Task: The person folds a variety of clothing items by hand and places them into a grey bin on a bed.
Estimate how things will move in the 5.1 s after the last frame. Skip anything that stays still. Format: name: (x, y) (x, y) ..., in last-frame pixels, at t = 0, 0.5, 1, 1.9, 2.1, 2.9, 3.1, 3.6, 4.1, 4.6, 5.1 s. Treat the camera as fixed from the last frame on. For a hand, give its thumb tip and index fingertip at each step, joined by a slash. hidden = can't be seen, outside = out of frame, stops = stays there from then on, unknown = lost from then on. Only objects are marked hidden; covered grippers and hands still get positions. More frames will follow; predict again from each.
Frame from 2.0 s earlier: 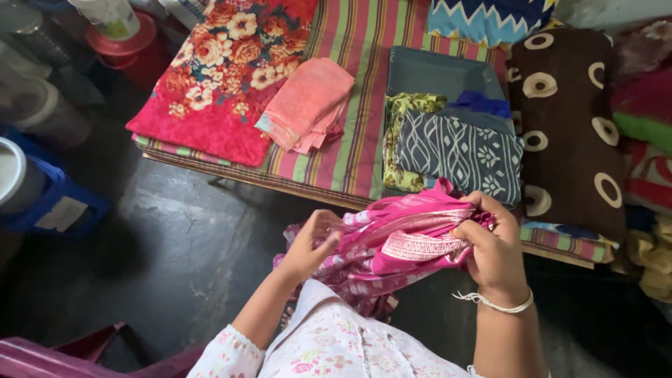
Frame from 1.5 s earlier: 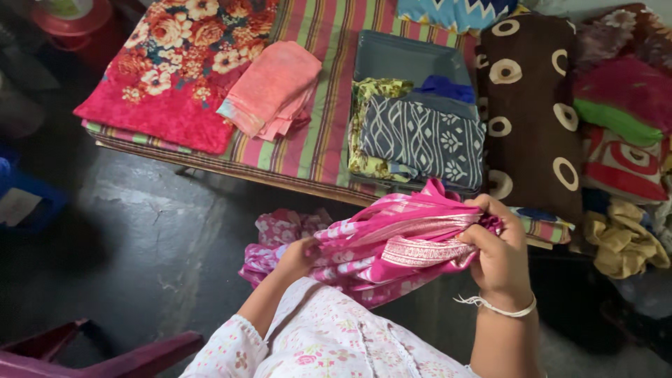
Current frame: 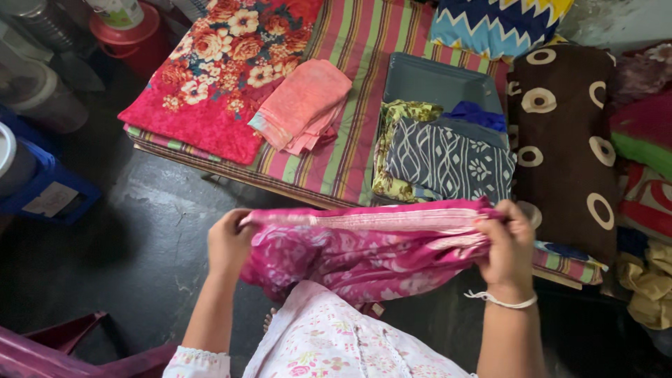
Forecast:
pink floral saree: (362, 252) (358, 272) (379, 251) (356, 291) (359, 283) (408, 243) (395, 247) (409, 258) (360, 279) (370, 261) (396, 252)
left hand: (260, 227)/(260, 213) (378, 248)/(379, 216) (307, 225)/(304, 231) (394, 258)/(395, 242) (385, 243)/(386, 231) (245, 213)/(241, 193) (200, 175)/(196, 164) (325, 279)/(339, 265) (382, 228)/(389, 219) (325, 229)/(333, 212) (263, 208)/(258, 192)
right hand: (476, 223)/(491, 220) (389, 244)/(383, 232) (477, 231)/(481, 210) (390, 255)/(382, 258) (390, 248)/(384, 259) (590, 215)/(581, 224) (612, 229)/(609, 229) (524, 223)/(524, 238) (387, 257)/(378, 227) (425, 236)/(425, 228) (536, 232)/(546, 232)

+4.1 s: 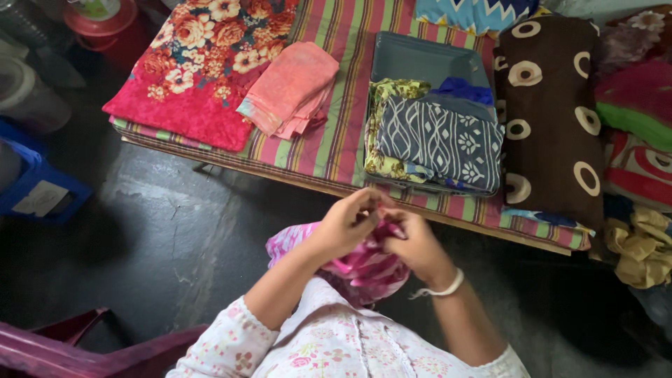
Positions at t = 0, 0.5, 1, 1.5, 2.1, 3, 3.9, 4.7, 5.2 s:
pink floral saree: (359, 265) (369, 248) (394, 237) (354, 275) (371, 258) (407, 246) (371, 236) (371, 243) (371, 244)
left hand: (379, 214)/(385, 203) (321, 218)/(329, 201) (258, 200)/(252, 184) (380, 230)/(385, 222) (366, 252)/(370, 228) (275, 254)/(265, 250) (365, 256)/(362, 231) (359, 248)/(360, 234) (339, 269)/(336, 256)
right hand: (385, 242)/(374, 213) (421, 219)/(422, 212) (530, 209)/(541, 208) (378, 235)/(377, 222) (398, 220)/(396, 216) (537, 209)/(545, 204) (426, 214)/(426, 209) (427, 218)/(428, 213) (436, 216)/(436, 211)

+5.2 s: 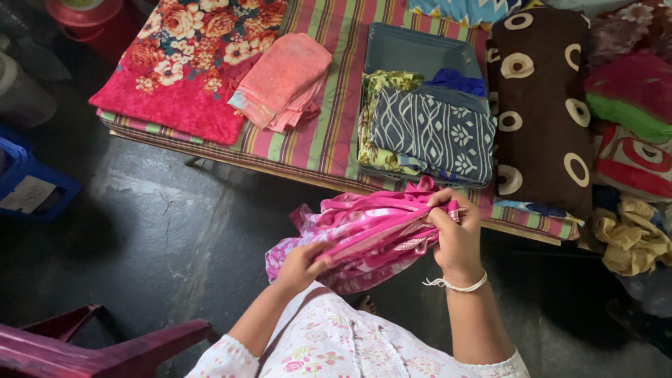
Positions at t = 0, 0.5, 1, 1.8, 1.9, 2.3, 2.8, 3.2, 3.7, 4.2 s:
pink floral saree: (365, 239) (359, 239) (360, 257) (364, 231) (370, 229) (374, 234) (370, 230) (361, 236) (350, 231) (340, 236)
left hand: (333, 264)/(330, 251) (270, 228)/(279, 219) (358, 232)/(357, 232) (337, 265)/(330, 247) (313, 274)/(319, 256) (300, 275)/(306, 255) (270, 227)/(266, 224) (342, 214)/(350, 205) (327, 245)/(323, 218) (277, 226)/(281, 214)
right hand: (431, 212)/(431, 206) (447, 201)/(447, 196) (371, 227)/(359, 214) (422, 192)/(415, 189) (442, 186)/(435, 182) (454, 185)/(450, 180) (471, 191)/(468, 183) (404, 197)/(395, 191) (391, 185)/(390, 199) (385, 193)/(387, 203)

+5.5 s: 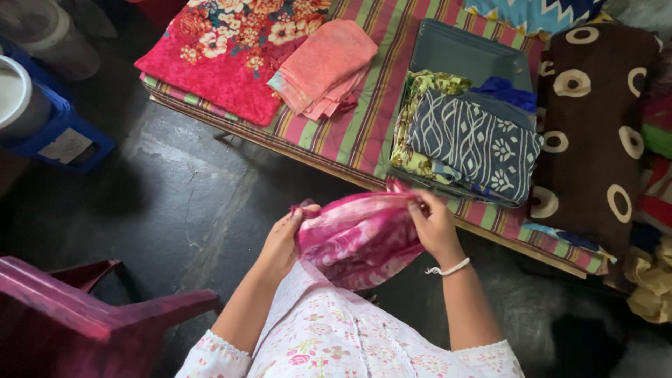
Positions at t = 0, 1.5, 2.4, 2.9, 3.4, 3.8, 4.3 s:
pink floral saree: (357, 239) (360, 254) (342, 257) (301, 257) (295, 250) (284, 253) (286, 249)
left hand: (300, 211)/(318, 210) (409, 280)/(415, 266) (316, 262)/(319, 253) (242, 240)/(248, 228) (219, 250)/(224, 243) (225, 277)/(227, 267) (216, 293)/(214, 283)
right hand: (412, 201)/(412, 199) (427, 264)/(423, 232) (364, 275)/(355, 266) (316, 278)/(319, 273) (303, 283)/(299, 274) (299, 264)/(298, 245) (279, 264)/(275, 259)

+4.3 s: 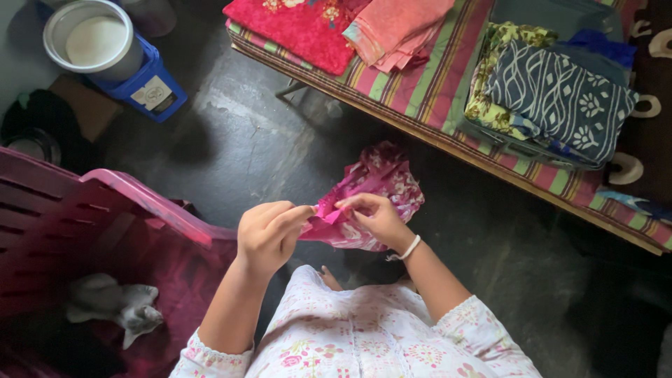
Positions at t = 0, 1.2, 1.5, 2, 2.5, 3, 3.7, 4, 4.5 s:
pink floral saree: (362, 194) (362, 194) (356, 192) (335, 203) (593, 167) (463, 196) (415, 170) (384, 147) (378, 145)
left hand: (308, 220)/(310, 208) (304, 241)/(305, 231) (309, 257)/(307, 245) (259, 207)/(262, 201) (462, 85)/(481, 37) (467, 135)/(454, 122) (398, 160)/(409, 143) (354, 99)/(376, 77) (336, 69)/(346, 53)
right hand: (347, 215)/(343, 209) (335, 230)/(334, 228) (329, 223)/(328, 222) (384, 163)/(377, 157) unknown

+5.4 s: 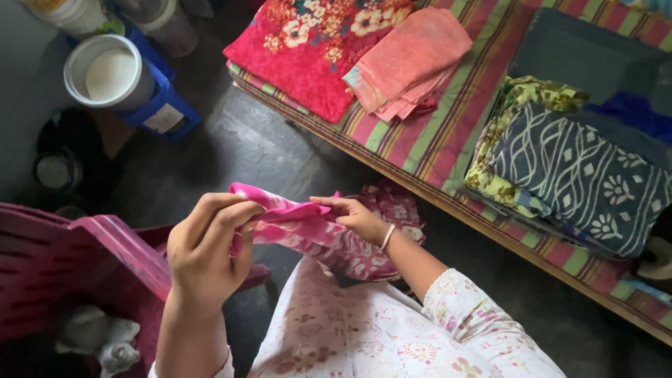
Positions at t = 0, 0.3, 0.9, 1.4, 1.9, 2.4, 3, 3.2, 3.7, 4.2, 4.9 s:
pink floral saree: (326, 233) (318, 233) (307, 231) (311, 221) (356, 242) (372, 253) (309, 240) (301, 242) (291, 251) (292, 262) (281, 269)
left hand: (252, 219)/(258, 205) (227, 216)/(231, 204) (196, 195)/(198, 193) (204, 169)/(213, 173) (354, 219)/(354, 177) (364, 231)/(369, 214) (239, 258)/(245, 250) (225, 265)/(225, 263) (193, 283)/(189, 280) (204, 304)/(190, 309) (199, 320)/(182, 323)
right hand: (334, 223)/(313, 204) (337, 230)/(317, 213) (388, 235)/(379, 228) (403, 237)/(401, 237) (393, 224)/(396, 215) (382, 224)/(381, 220) (373, 268)/(345, 220) (367, 265)/(351, 222) (356, 265)/(344, 251) (337, 233)/(331, 224) (333, 241)/(312, 231)

